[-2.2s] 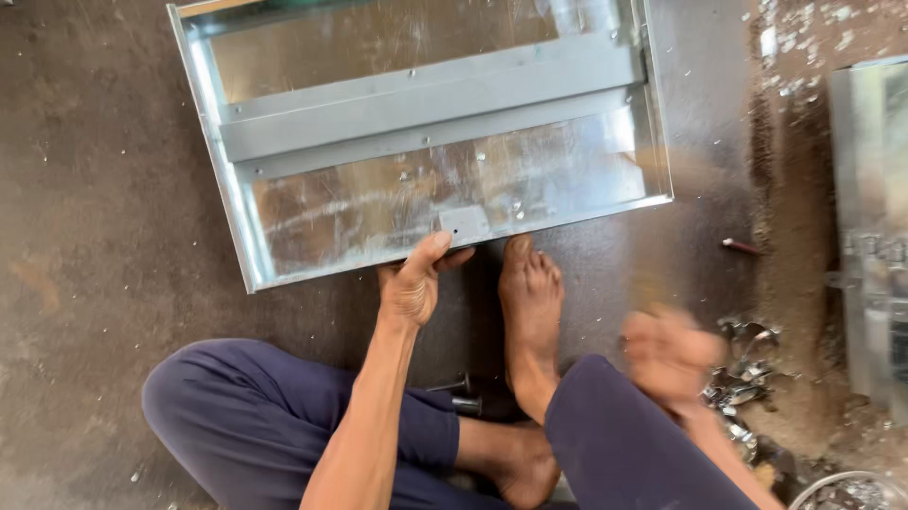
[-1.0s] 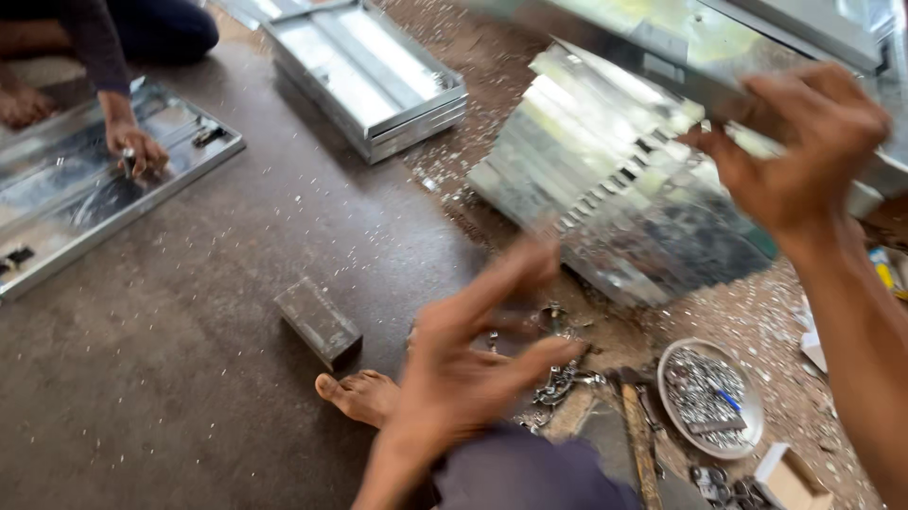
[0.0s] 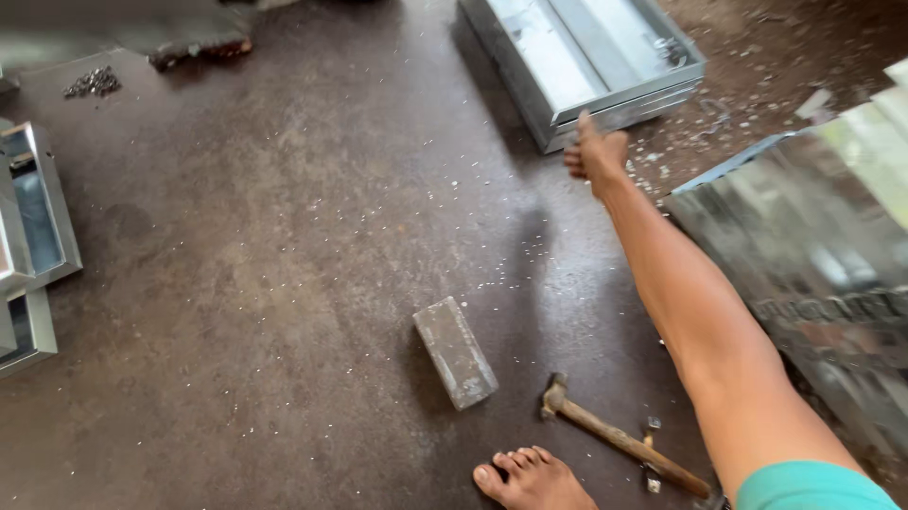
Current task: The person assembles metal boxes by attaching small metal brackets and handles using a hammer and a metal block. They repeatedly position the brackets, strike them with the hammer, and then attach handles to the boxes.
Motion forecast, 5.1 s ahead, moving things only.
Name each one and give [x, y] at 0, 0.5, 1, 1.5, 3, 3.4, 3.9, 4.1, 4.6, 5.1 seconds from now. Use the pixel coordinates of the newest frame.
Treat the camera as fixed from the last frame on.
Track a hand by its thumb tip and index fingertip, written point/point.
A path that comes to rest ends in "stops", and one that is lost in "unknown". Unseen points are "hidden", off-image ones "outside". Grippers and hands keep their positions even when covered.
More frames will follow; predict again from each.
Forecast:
dull grey metal box lid: [582, 40] [571, 58] [559, 131] [385, 367] [376, 344] stops
curved metal handle: hidden [661, 69] [661, 69] [661, 69] outside outside outside outside [456, 509] [526, 463]
small metal bracket: hidden hidden [663, 147] [663, 147] outside outside hidden hidden hidden outside
handful of small rivets: hidden hidden hidden hidden hidden hidden outside outside [661, 365] [658, 371]
left hand: [477, 460]/[491, 440] [476, 484]/[497, 437] [489, 443]/[499, 423] [483, 349]/[470, 303] outside outside outside/[394, 500] outside outside/[452, 508] [523, 505]/[517, 484]
right hand: [581, 100]/[577, 138] [559, 120]/[559, 134] [585, 266]/[587, 249] [561, 404]/[538, 366] [779, 457]/[768, 435] outside outside outside [665, 368]/[664, 358] [658, 409]/[655, 398]

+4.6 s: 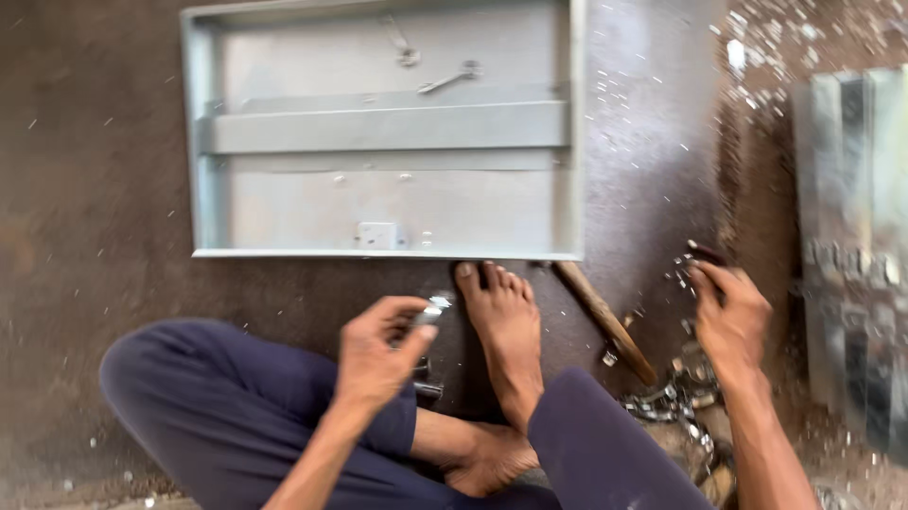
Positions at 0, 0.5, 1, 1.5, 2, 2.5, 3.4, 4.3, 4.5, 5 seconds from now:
dull grey metal box lid: [386, 130] [386, 130] [386, 130] [386, 130] [398, 33] outside [460, 155] [439, 137] stops
wooden-handled hammer: [599, 312] [599, 312] [599, 312] [599, 312] [599, 312] [599, 312] [599, 312] [552, 269] [766, 319] [532, 276]
curved metal handle: [430, 310] [501, 300] [519, 315] [494, 325] [422, 151] [363, 15] hidden hidden hidden hidden
left hand: [430, 328]/[426, 307] [498, 326]/[500, 308] [508, 345]/[508, 334] [378, 273]/[366, 237] [364, 39]/outside outside [425, 282]/[496, 234] [434, 277]/[490, 228] [436, 275]/[490, 227] [428, 275]/[488, 229]
right hand: [687, 273]/[691, 265] [669, 300]/[672, 290] [533, 310]/[532, 293] [537, 318]/[534, 300] [479, 139]/[483, 129] outside [523, 245]/[507, 223] [603, 343]/[594, 335] [596, 320]/[583, 316] [592, 337]/[592, 335]

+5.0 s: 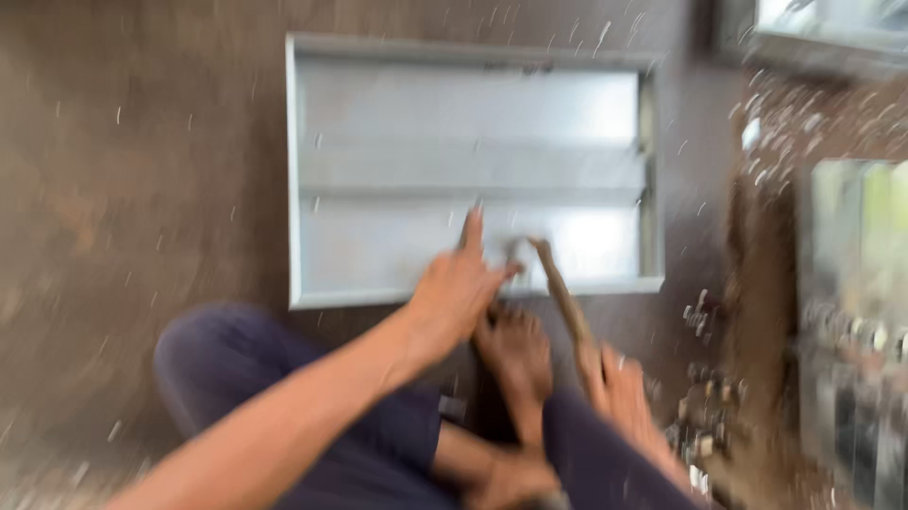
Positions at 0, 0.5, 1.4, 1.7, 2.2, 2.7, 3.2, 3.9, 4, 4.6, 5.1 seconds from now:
dull grey metal box lid: [475, 170] [602, 89] [477, 58] [465, 59] [471, 53] [557, 81] [611, 182] [576, 182] [570, 173] [577, 180] [580, 178]
wooden-handled hammer: [565, 305] [670, 401] [670, 401] [670, 401] [670, 401] [670, 401] [670, 401] [625, 389] [634, 393] [827, 413] [586, 304]
curved metal handle: hidden [552, 158] [537, 69] [533, 65] [534, 76] [534, 134] hidden hidden hidden hidden hidden
left hand: [462, 294]/[523, 259] [502, 165]/[576, 90] [496, 65]/[453, 9] [473, 45]/outside [501, 59]/outside [452, 161]/[494, 103] [508, 326]/[574, 266] [511, 297]/[562, 253] [508, 288]/[560, 247] [502, 286]/[556, 250] [499, 298]/[556, 250]
right hand: [604, 370]/[601, 368] [695, 364]/[699, 353] [464, 95]/[454, 87] [465, 100]/[468, 91] [460, 107]/[473, 92] [479, 166]/[486, 155] [616, 305]/[601, 272] [629, 418]/[663, 398] [648, 438]/[667, 429] [655, 357]/[643, 361] [609, 371]/[607, 361]

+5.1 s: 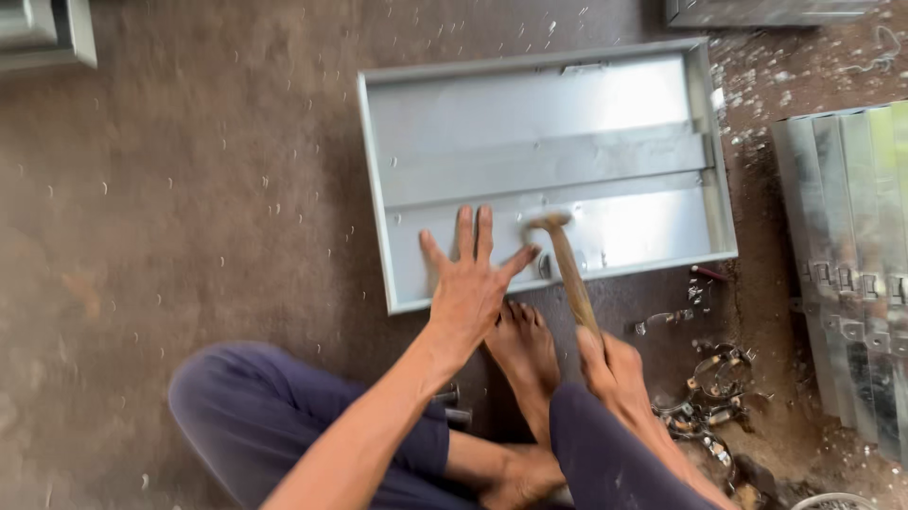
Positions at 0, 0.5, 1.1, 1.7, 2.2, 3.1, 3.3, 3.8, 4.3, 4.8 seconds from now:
dull grey metal box lid: [546, 170] [445, 170] [425, 161] stops
wooden-handled hammer: [575, 290] [637, 402] [637, 402] [637, 402] [637, 402] [637, 402] [637, 402] [637, 402] [637, 402] [635, 392]
small metal bracket: [422, 348] [422, 348] [426, 358] [417, 341] [519, 340] [486, 304] [490, 292] [499, 262] [496, 263] [495, 255]
left hand: [488, 298]/[534, 244] [369, 279]/[409, 226] [419, 357]/[422, 330] [410, 332]/[410, 322] [509, 335]/[510, 322] [494, 294]/[492, 297] [491, 251]/[482, 249] [497, 273]/[496, 247] [489, 283]/[485, 246] [495, 276]/[494, 243]
right hand: [609, 352]/[607, 343] [695, 388]/[697, 389] [699, 305]/[705, 304] [689, 284]/[692, 278] [536, 332]/[534, 322] [544, 311]/[545, 303] [560, 316]/[560, 307] [563, 293]/[559, 281] [548, 284]/[554, 259] [645, 430]/[664, 413]

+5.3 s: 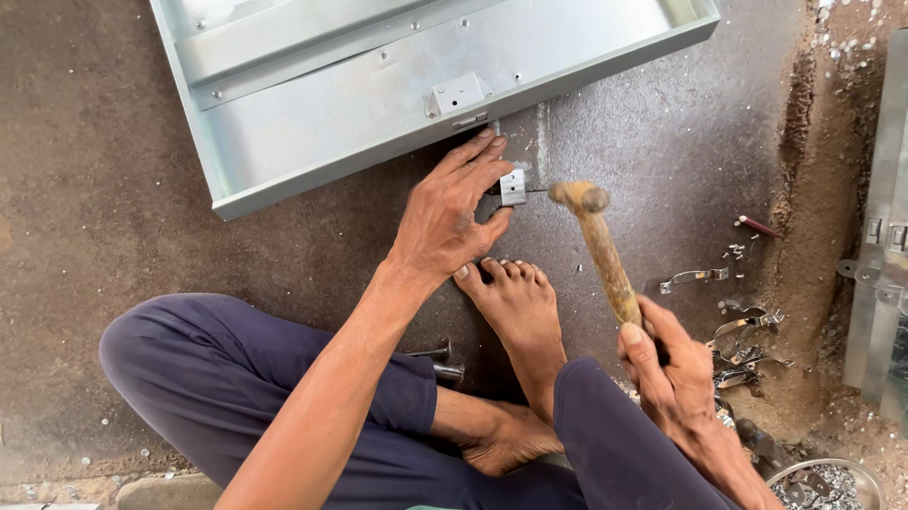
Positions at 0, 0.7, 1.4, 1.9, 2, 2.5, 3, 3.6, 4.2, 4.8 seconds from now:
dull grey metal box lid: [421, 64] [421, 64] [421, 64] [421, 64] [421, 64] [421, 64] [421, 64] [421, 64] [421, 64] outside
wooden-handled hammer: [610, 269] [602, 245] [655, 270] [655, 270] [655, 270] [648, 271] [613, 267] [588, 245] [650, 305] [650, 305]
small metal bracket: [512, 187] [513, 184] [519, 175] [476, 190] [479, 190] [516, 186] [515, 184] [516, 175] [515, 166] [515, 166]
left hand: [507, 214]/[510, 169] [508, 206]/[510, 168] [511, 199]/[514, 164] [477, 212]/[473, 175] [478, 213]/[475, 175] [513, 207]/[515, 173] [511, 205]/[515, 171] [506, 201]/[509, 160] [484, 204]/[464, 170] [417, 95]/[422, 76]
right hand: [629, 332]/[631, 295] [612, 306]/[613, 270] [592, 275]/[597, 260] [529, 196]/[547, 129] [527, 189]/[545, 112] [644, 315]/[679, 287] [622, 337]/[636, 298] [594, 314]/[608, 272] [517, 199]/[530, 177] [706, 48]/[687, 50]

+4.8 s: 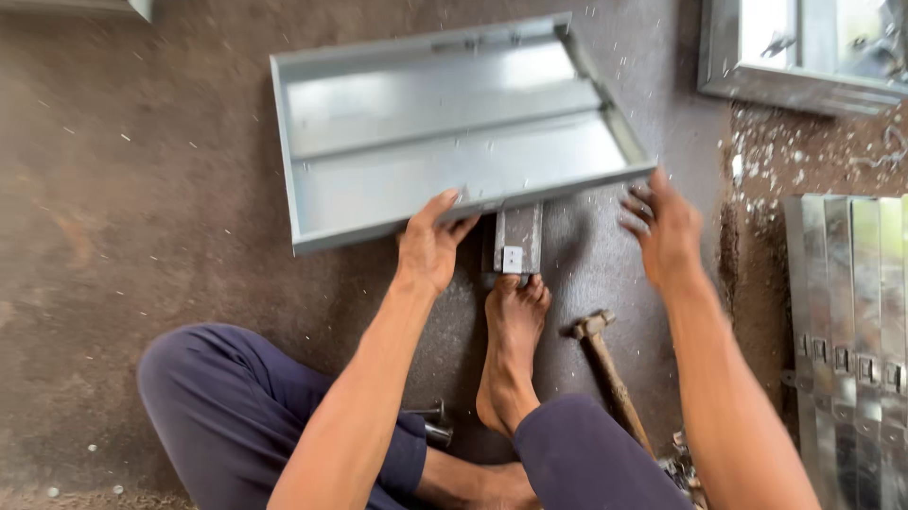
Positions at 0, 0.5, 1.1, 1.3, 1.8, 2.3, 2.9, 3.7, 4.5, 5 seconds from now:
dull grey metal box lid: [454, 130] [451, 155] [460, 154] [457, 153] [461, 156] [463, 163] [461, 160] [459, 157] [573, 167] hidden
wooden-handled hammer: [614, 380] [614, 380] [614, 380] [611, 374] [572, 320] [549, 300] [635, 311] [561, 311] [651, 429] [651, 429]
left hand: [445, 201]/[448, 190] [427, 273]/[430, 264] [439, 274]/[438, 256] [441, 269]/[444, 255] [438, 267]/[441, 256] [434, 266]/[437, 252] [434, 272]/[435, 253] [432, 272]/[431, 248] [480, 283]/[493, 275] outside
right hand: [650, 197]/[640, 198] [627, 284]/[628, 269] [623, 325]/[631, 310] [613, 419]/[644, 400] [592, 395]/[587, 383] [571, 375]/[580, 395] [510, 312]/[519, 314] [555, 350]/[561, 364] [647, 404]/[705, 370] outside

